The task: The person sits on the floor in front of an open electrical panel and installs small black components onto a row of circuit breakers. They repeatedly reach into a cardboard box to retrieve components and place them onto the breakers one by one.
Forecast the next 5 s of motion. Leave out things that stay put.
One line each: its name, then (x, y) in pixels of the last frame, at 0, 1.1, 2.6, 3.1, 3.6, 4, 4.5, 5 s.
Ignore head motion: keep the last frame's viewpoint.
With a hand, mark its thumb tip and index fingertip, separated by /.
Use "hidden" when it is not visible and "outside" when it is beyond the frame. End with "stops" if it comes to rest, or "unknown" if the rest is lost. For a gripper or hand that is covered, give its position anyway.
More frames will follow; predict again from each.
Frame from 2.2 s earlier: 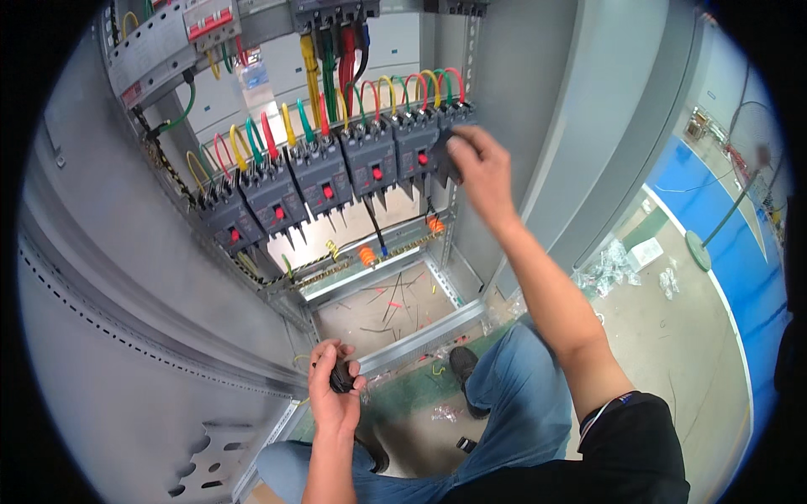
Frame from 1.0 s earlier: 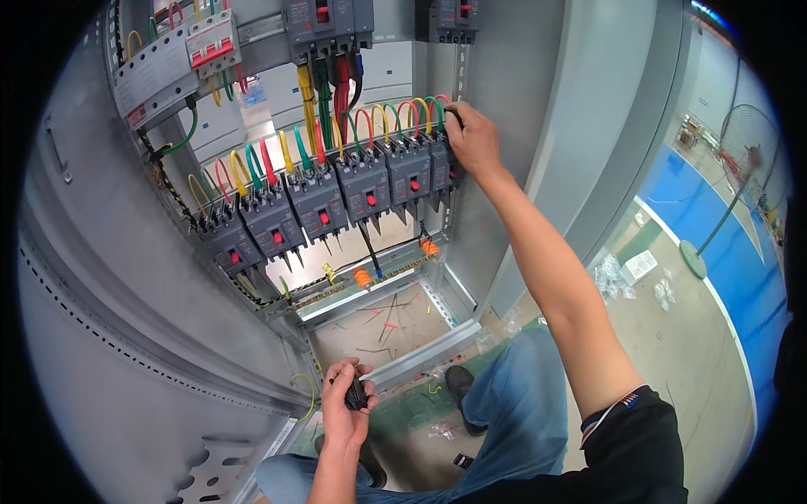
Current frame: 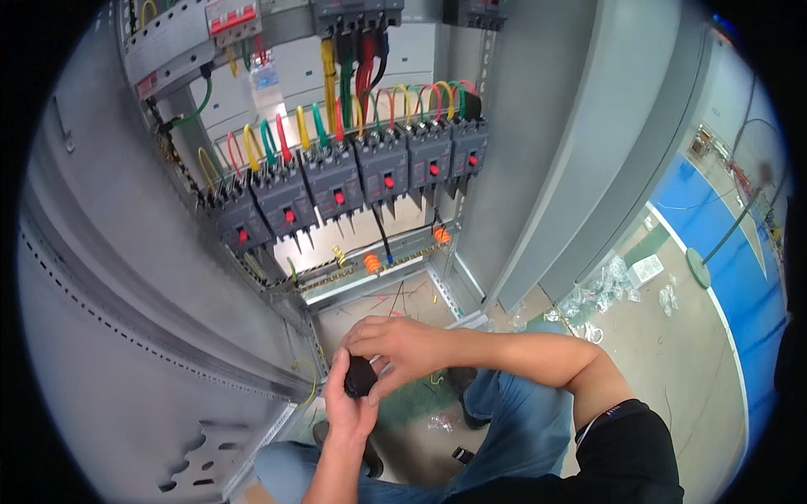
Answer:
stack of black plastic plates: (359, 375) (349, 381) (358, 382) (359, 384) (360, 382) (362, 379) (359, 381) (343, 376)
black plastic barrier plate: hidden (358, 336) (482, 123) (468, 110) stops
left hand: (337, 346)/(356, 334) (346, 355)/(346, 351) (347, 355)/(352, 356) (350, 358)/(355, 359) (344, 353)/(357, 351) (339, 349)/(361, 330) (356, 354)/(360, 350) (358, 362)/(350, 356)
right hand: (378, 391)/(351, 349) (365, 326)/(365, 335) (489, 123)/(497, 123) (524, 90)/(528, 80) (467, 157)/(477, 134) (379, 399)/(361, 362) (383, 327)/(386, 342) (375, 335)/(388, 357)

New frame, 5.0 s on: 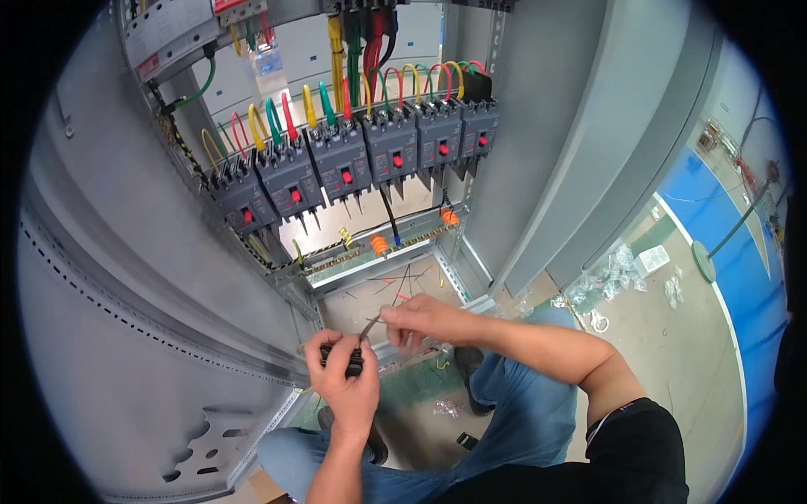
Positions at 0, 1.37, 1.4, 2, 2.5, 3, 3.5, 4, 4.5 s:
stack of black plastic plates: (347, 360) (360, 356) (360, 356) (362, 359) (367, 361) (361, 357) (359, 369) (338, 360) (360, 355)
black plastic barrier plate: (371, 326) (463, 106) (463, 106) (440, 88) stops
black plastic barrier plate: hidden hidden hidden hidden hidden hidden (366, 311) (358, 315) (369, 254)
left hand: (363, 346)/(354, 340) (379, 342)/(374, 331) (379, 343)/(374, 332) (383, 346)/(378, 334) (349, 333)/(362, 316) (340, 335)/(362, 311) (353, 339)/(358, 336) (350, 339)/(345, 337) (377, 337)/(367, 327)
right hand: (380, 318)/(393, 341) (469, 116)/(480, 123) (468, 116)/(480, 123) (456, 53)/(488, 28) (392, 316)/(380, 270) (376, 372)/(356, 335) (376, 302)/(370, 310) (374, 322)/(372, 291) (383, 260)/(379, 255)

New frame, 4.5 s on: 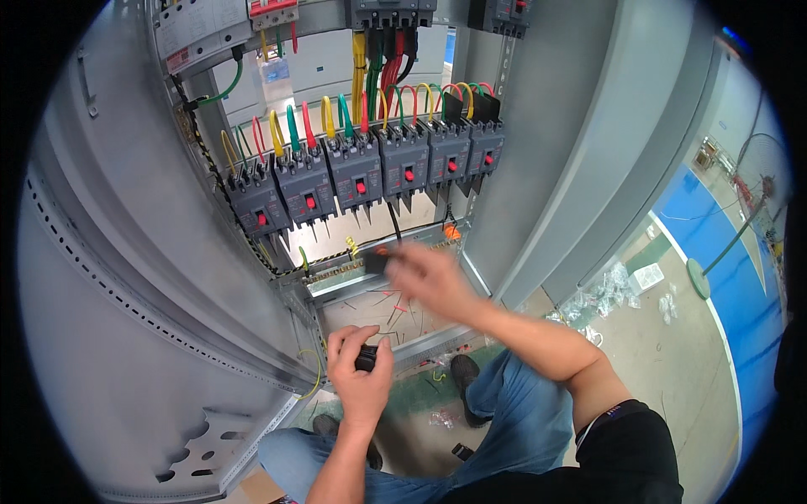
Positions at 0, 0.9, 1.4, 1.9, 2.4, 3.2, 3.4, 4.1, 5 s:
black plastic barrier plate: (380, 262) (459, 125) (442, 112) stops
black plastic barrier plate: hidden hidden hidden hidden hidden hidden hidden (376, 327) (430, 129)
left hand: (383, 342)/(374, 332) (381, 346)/(373, 341) (375, 343)/(372, 338) (381, 339)/(378, 336) (367, 339)/(369, 331) (348, 332)/(365, 317) (350, 336)/(361, 320) (364, 338)/(364, 339) (362, 338)/(367, 337)
right hand: (393, 268)/(388, 263) (464, 129)/(469, 119) (452, 119)/(461, 107) (458, 81)/(480, 59) (446, 106)/(463, 81) (378, 373)/(360, 342) (373, 373)/(355, 345) (380, 329)/(372, 330) (432, 127)/(435, 116)

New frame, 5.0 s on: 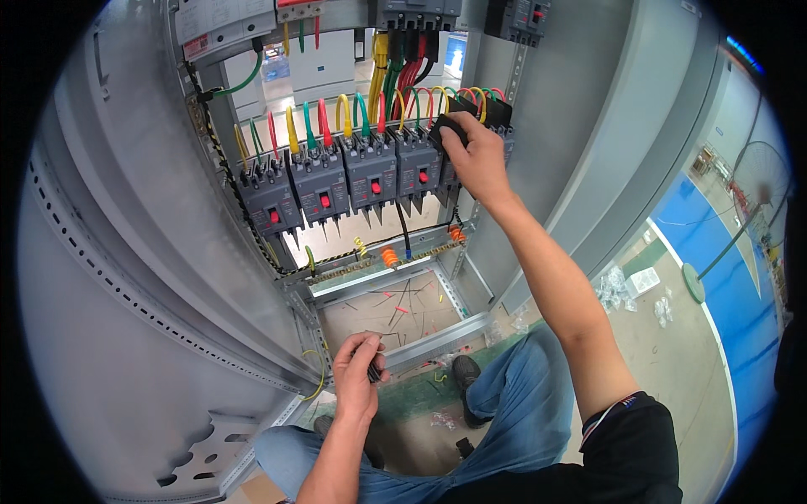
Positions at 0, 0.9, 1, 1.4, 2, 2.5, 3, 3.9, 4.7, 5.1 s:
black plastic barrier plate: (445, 132) hidden hidden hidden (422, 115) stops
black plastic barrier plate: hidden hidden hidden hidden hidden (380, 322) (432, 142) (425, 128) (409, 119) (409, 119)
left hand: (372, 338)/(376, 338) (378, 338)/(385, 338) (376, 339)/(382, 339) (368, 338)/(377, 336) (344, 337)/(360, 323) (369, 340)/(371, 342) (364, 334)/(374, 333) unknown
right hand: (445, 130)/(448, 120) (414, 76)/(443, 45) (408, 67)/(439, 38) (418, 56)/(461, 31) (382, 383)/(359, 352) (383, 317)/(390, 332) (436, 141)/(435, 128) (425, 122)/(425, 110) (414, 89)/(446, 56) (380, 386)/(356, 346)

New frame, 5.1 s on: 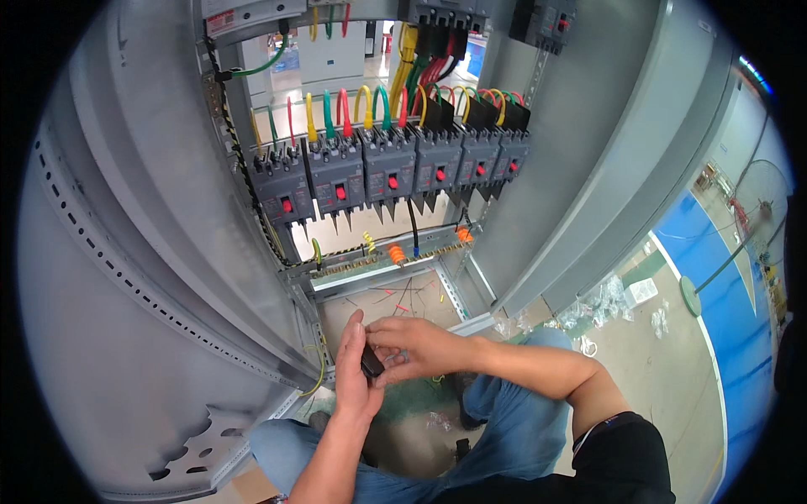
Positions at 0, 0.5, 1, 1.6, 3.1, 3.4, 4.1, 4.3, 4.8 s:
black plastic barrier plate: hidden (385, 319) (374, 316) (399, 274) (393, 120) stops
left hand: (353, 327)/(364, 313) (369, 337)/(373, 338) (362, 336)/(363, 337) (371, 329)/(379, 328) (371, 338)/(383, 336) (373, 337)/(385, 337) (355, 331)/(372, 325) (346, 328)/(367, 312) (347, 326)/(378, 313)
right hand: (386, 386)/(363, 344) (395, 316)/(389, 325) (387, 324)/(379, 288) (400, 270)/(398, 238) (453, 91)/(473, 45) (360, 87)/(374, 57) (353, 189)/(355, 147) (383, 384)/(357, 340) (389, 377)/(376, 348)

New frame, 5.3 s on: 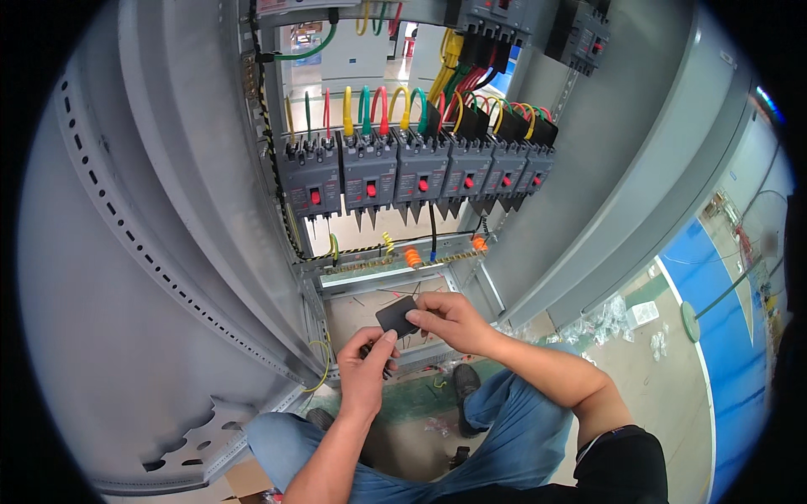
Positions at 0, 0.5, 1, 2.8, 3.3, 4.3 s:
black plastic barrier plate: (398, 316) (398, 317) (386, 312) (434, 144) (411, 127) (411, 127)
left hand: (390, 334)/(392, 338) (390, 333)/(392, 342) (370, 324)/(371, 328) (370, 325)/(381, 325) (372, 326)/(383, 327) (380, 328)/(393, 329)
right hand: (411, 314)/(420, 327) (411, 309)/(407, 314) (418, 312)/(403, 290) (435, 157)/(448, 151) (450, 122)/(467, 112) (426, 111)/(448, 78)

